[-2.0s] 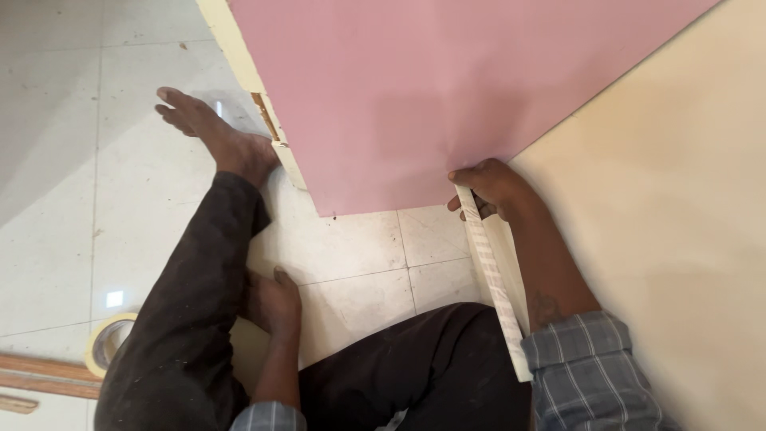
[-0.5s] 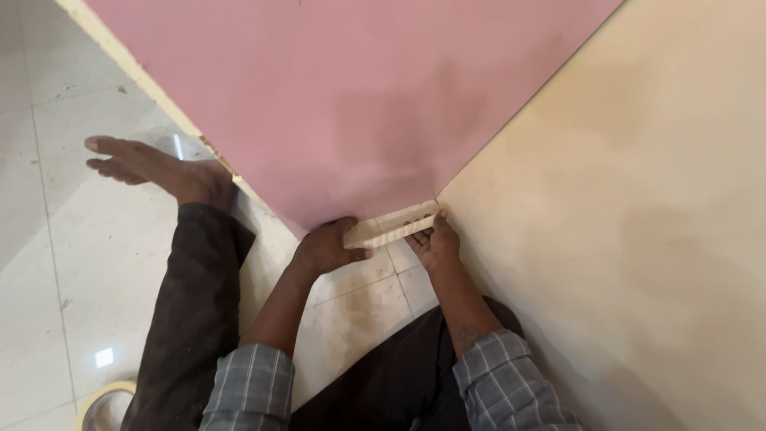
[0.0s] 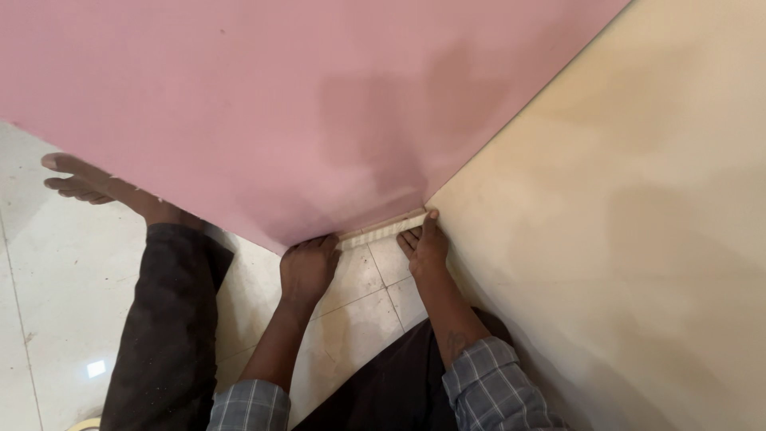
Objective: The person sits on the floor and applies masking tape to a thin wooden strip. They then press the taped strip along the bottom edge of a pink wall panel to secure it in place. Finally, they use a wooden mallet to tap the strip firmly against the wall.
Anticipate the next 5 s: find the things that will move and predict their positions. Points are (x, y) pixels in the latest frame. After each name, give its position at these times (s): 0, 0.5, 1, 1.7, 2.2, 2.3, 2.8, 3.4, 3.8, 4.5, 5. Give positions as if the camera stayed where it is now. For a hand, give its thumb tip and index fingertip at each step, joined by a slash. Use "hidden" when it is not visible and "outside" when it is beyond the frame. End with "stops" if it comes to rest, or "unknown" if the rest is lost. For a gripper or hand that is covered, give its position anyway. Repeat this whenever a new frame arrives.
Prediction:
cream wooden strip with striped edge: (369, 237) (365, 233) (365, 232) (365, 231) (360, 231) (360, 231) (357, 226) stops
left hand: (337, 253)/(334, 239) (328, 256)/(331, 241) (330, 255)/(333, 235) (331, 255)/(335, 236) (336, 255)/(336, 237) (339, 258)/(338, 234) (353, 259)/(336, 233) (351, 252)/(337, 228) (365, 248)/(355, 225) (371, 246)/(362, 216) (369, 246)/(361, 216)
right hand: (433, 212)/(417, 219) (404, 229)/(415, 212) (403, 230)/(414, 210) (405, 230)/(413, 210) (385, 227)/(415, 208) (379, 227)/(416, 207) (371, 225)/(417, 202) (369, 220)/(414, 198) (369, 215)/(414, 196) (372, 219)/(409, 200) (398, 241)/(406, 204)

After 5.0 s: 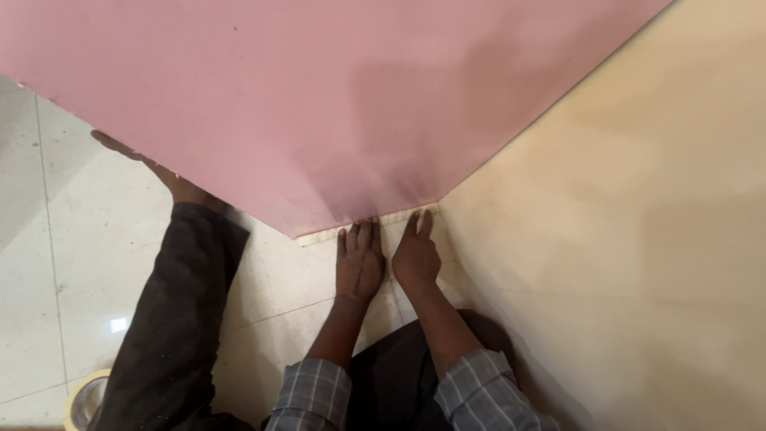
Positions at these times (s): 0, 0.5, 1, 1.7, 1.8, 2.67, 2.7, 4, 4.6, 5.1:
left hand: (377, 250)/(372, 219) (379, 250)/(373, 219) (391, 255)/(391, 224) (388, 248)/(389, 218) (388, 248)/(389, 218) (349, 270)/(327, 244) (346, 269)/(324, 246) (306, 250)/(283, 243) (306, 247)/(283, 237) (296, 248)/(276, 237)
right hand: (406, 249)/(419, 211) (410, 246)/(412, 211) (403, 244)/(411, 215) (410, 236)/(407, 214) (413, 237)/(406, 216) (427, 252)/(416, 211) (427, 253)/(416, 211) (414, 244)/(422, 208) (330, 264)/(317, 240) (308, 258)/(302, 243)

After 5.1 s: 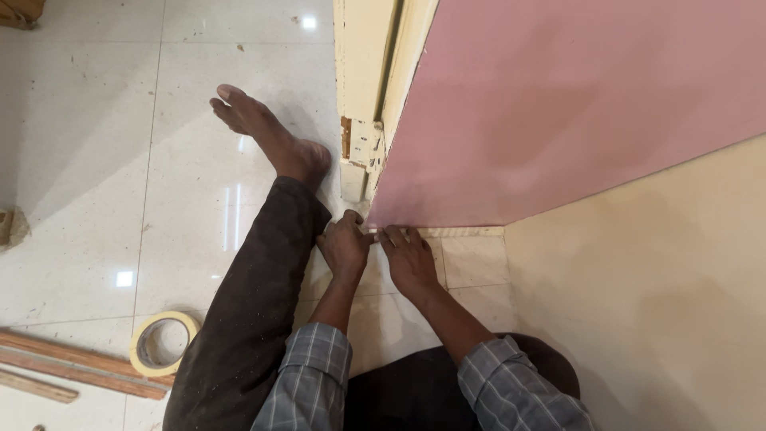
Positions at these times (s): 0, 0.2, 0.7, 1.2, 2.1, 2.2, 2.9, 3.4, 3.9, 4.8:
left hand: (374, 237)/(359, 222) (372, 239)/(359, 225) (375, 239)/(359, 229) (373, 242)/(362, 238) (366, 248)/(369, 236) (365, 254)/(369, 238) (367, 265)/(372, 241) (422, 275)/(422, 246) (461, 269)/(473, 239) (468, 288)/(487, 257)
right hand: (386, 248)/(381, 233) (385, 248)/(378, 234) (401, 258)/(381, 233) (408, 268)/(382, 239) (389, 265)/(378, 240) (397, 272)/(380, 243) (468, 273)/(480, 244) (470, 273)/(479, 242) (480, 265)/(486, 240) (489, 266)/(485, 239)

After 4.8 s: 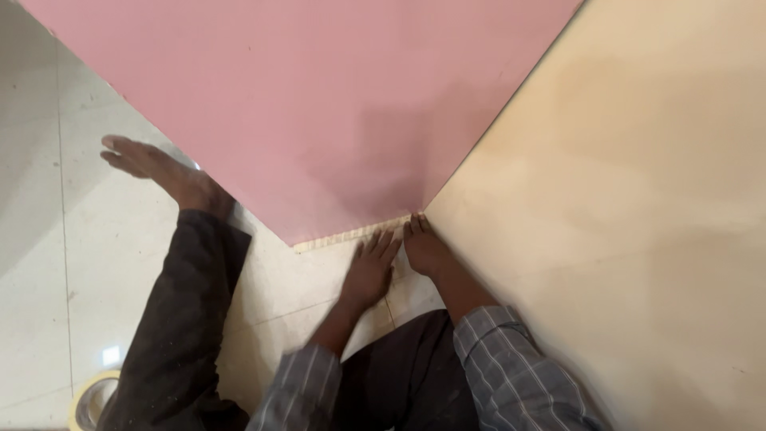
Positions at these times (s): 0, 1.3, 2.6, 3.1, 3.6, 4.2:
left hand: (391, 267)/(399, 234) (336, 247)/(341, 239) outside unknown
right hand: (418, 243)/(409, 220) (399, 252)/(403, 256) outside unknown

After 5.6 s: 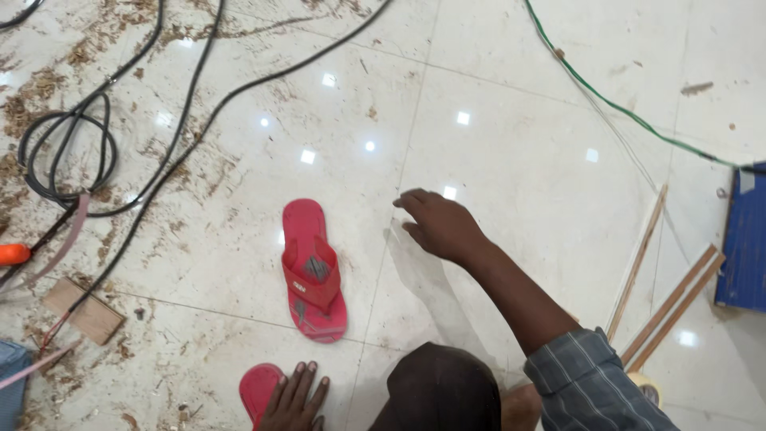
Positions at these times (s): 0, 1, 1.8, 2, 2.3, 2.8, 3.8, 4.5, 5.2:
right hand: (407, 231)/(399, 208) outside/(750, 134) unknown

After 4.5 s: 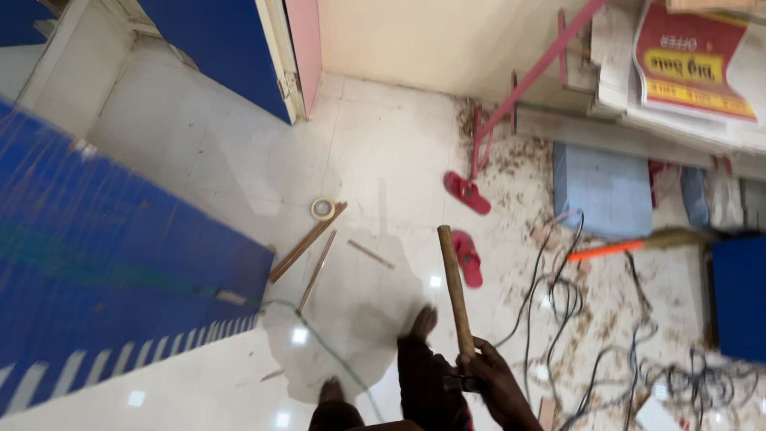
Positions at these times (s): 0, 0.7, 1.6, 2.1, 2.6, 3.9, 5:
wooden-handled hammer: (456, 305) (427, 42) (350, 39) (354, 36) (355, 63) (362, 57) (342, 27)
left hand: (435, 412)/(436, 405) (453, 167)/(454, 169) (275, 62)/(263, 60) unknown
right hand: (466, 356)/(462, 341) (453, 91)/(447, 93) (365, 49)/(357, 48) (359, 19)/(355, 18) (363, 61)/(351, 61) (390, 70)/(384, 73) (352, 30)/(351, 30)

